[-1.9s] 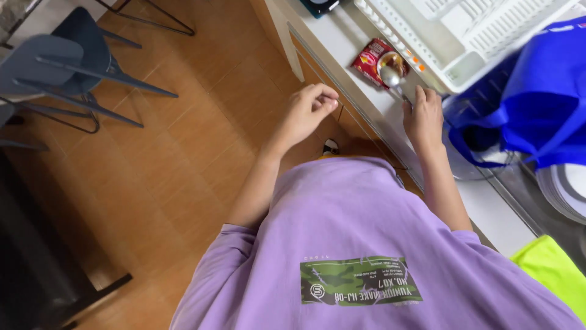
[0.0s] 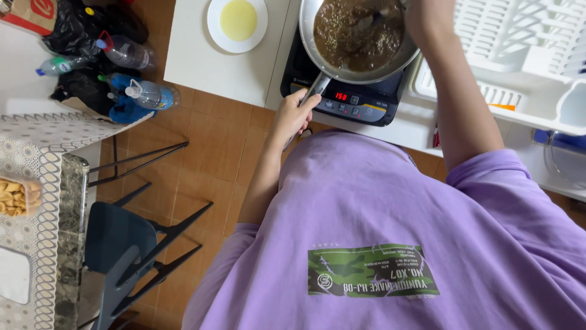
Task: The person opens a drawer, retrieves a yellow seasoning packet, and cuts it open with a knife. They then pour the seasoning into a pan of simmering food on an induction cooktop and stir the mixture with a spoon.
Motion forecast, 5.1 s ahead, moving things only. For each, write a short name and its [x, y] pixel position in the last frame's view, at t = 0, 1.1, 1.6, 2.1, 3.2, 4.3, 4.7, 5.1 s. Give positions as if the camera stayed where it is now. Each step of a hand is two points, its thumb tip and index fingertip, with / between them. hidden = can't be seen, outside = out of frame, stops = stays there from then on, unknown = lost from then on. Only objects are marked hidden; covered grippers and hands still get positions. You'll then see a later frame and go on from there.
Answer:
metal spoon: hidden outside outside [401, 10] [404, 6] [381, 35] [364, 35] [385, 17]
left hand: [318, 96]/[315, 108] [318, 93]/[318, 97] [319, 95]/[319, 96] [321, 94]/[321, 98] stops

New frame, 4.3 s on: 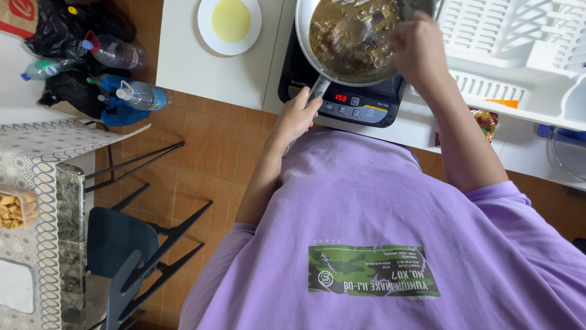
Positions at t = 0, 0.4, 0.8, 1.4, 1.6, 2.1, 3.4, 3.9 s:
metal spoon: [377, 34] [360, 36] [381, 15] [360, 28] [353, 32] [392, 14] [421, 26] [366, 38]
right hand: [408, 41]/[399, 39] [378, 44]/[370, 42] [402, 32]/[391, 26] unknown

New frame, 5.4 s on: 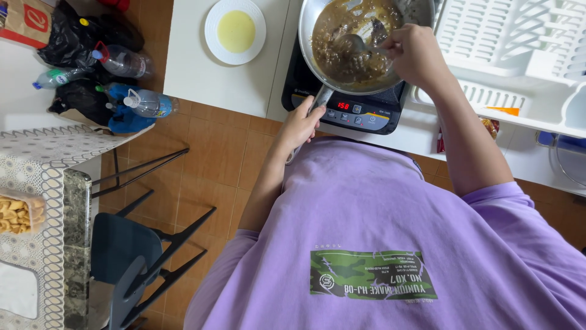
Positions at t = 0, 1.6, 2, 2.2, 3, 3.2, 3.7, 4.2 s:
metal spoon: [372, 49] [358, 1] [377, 67] [380, 31] [379, 32] [341, 50] [408, 12] [391, 9]
right hand: [406, 43]/[398, 37] [373, 5]/[364, 5] [402, 52]/[391, 53] [407, 41]/[397, 39] [399, 51]/[386, 38] [373, 53]/[360, 44] [436, 30]/[425, 25] [411, 24]/[402, 16]

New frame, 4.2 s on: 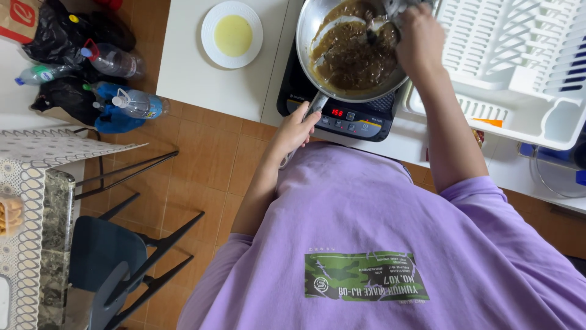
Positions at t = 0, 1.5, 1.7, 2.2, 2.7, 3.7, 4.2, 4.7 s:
metal spoon: [389, 17] [352, 68] [373, 55] [386, 47] [387, 14] [347, 78] [384, 77] [399, 42]
right hand: [408, 33]/[400, 25] [370, 70]/[364, 69] [392, 69]/[384, 66] [410, 55]/[402, 46] [398, 25]/[389, 20] [379, 71]/[365, 71] [419, 75]/[401, 72] [428, 52]/[411, 47]

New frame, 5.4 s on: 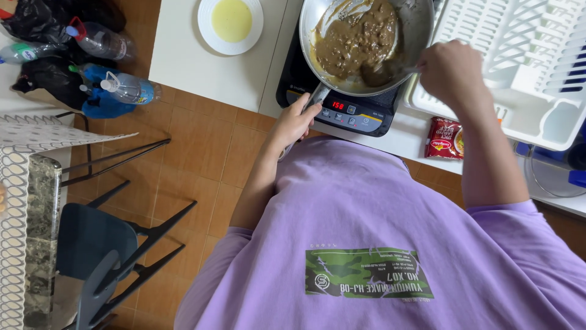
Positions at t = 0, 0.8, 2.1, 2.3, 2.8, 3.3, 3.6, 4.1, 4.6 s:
metal spoon: [401, 72] [364, 57] [380, 60] [388, 48] [390, 34] [400, 12] [385, 2] [362, 56] [354, 66]
right hand: [430, 66]/[420, 69] [389, 72]/[380, 61] [407, 67]/[392, 61] [413, 73]/[403, 60] [407, 47]/[402, 39] [408, 38]/[403, 23] [397, 19]/[391, 8] [393, 63]/[378, 59] [387, 68]/[375, 63]

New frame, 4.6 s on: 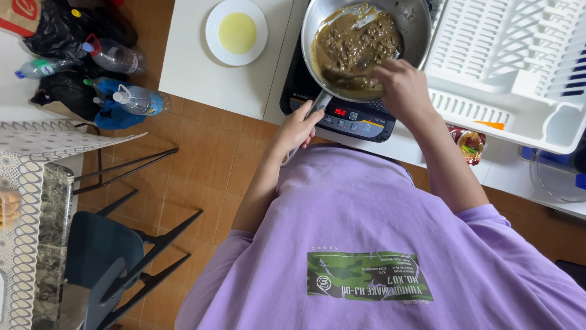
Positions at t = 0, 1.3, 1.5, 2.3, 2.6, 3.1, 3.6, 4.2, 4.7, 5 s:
metal spoon: [355, 76] [369, 44] [346, 27] [409, 45] [405, 26] [379, 72] [383, 76] [417, 49] [370, 57] [376, 24]
right hand: [388, 78]/[376, 74] [387, 54]/[383, 45] [370, 42]/[361, 31] [417, 63]/[416, 54] [413, 51]/[407, 40] [395, 86]/[385, 80] [420, 84]/[405, 76] [435, 68]/[424, 57] [396, 58]/[389, 51] [403, 36]/[393, 28]

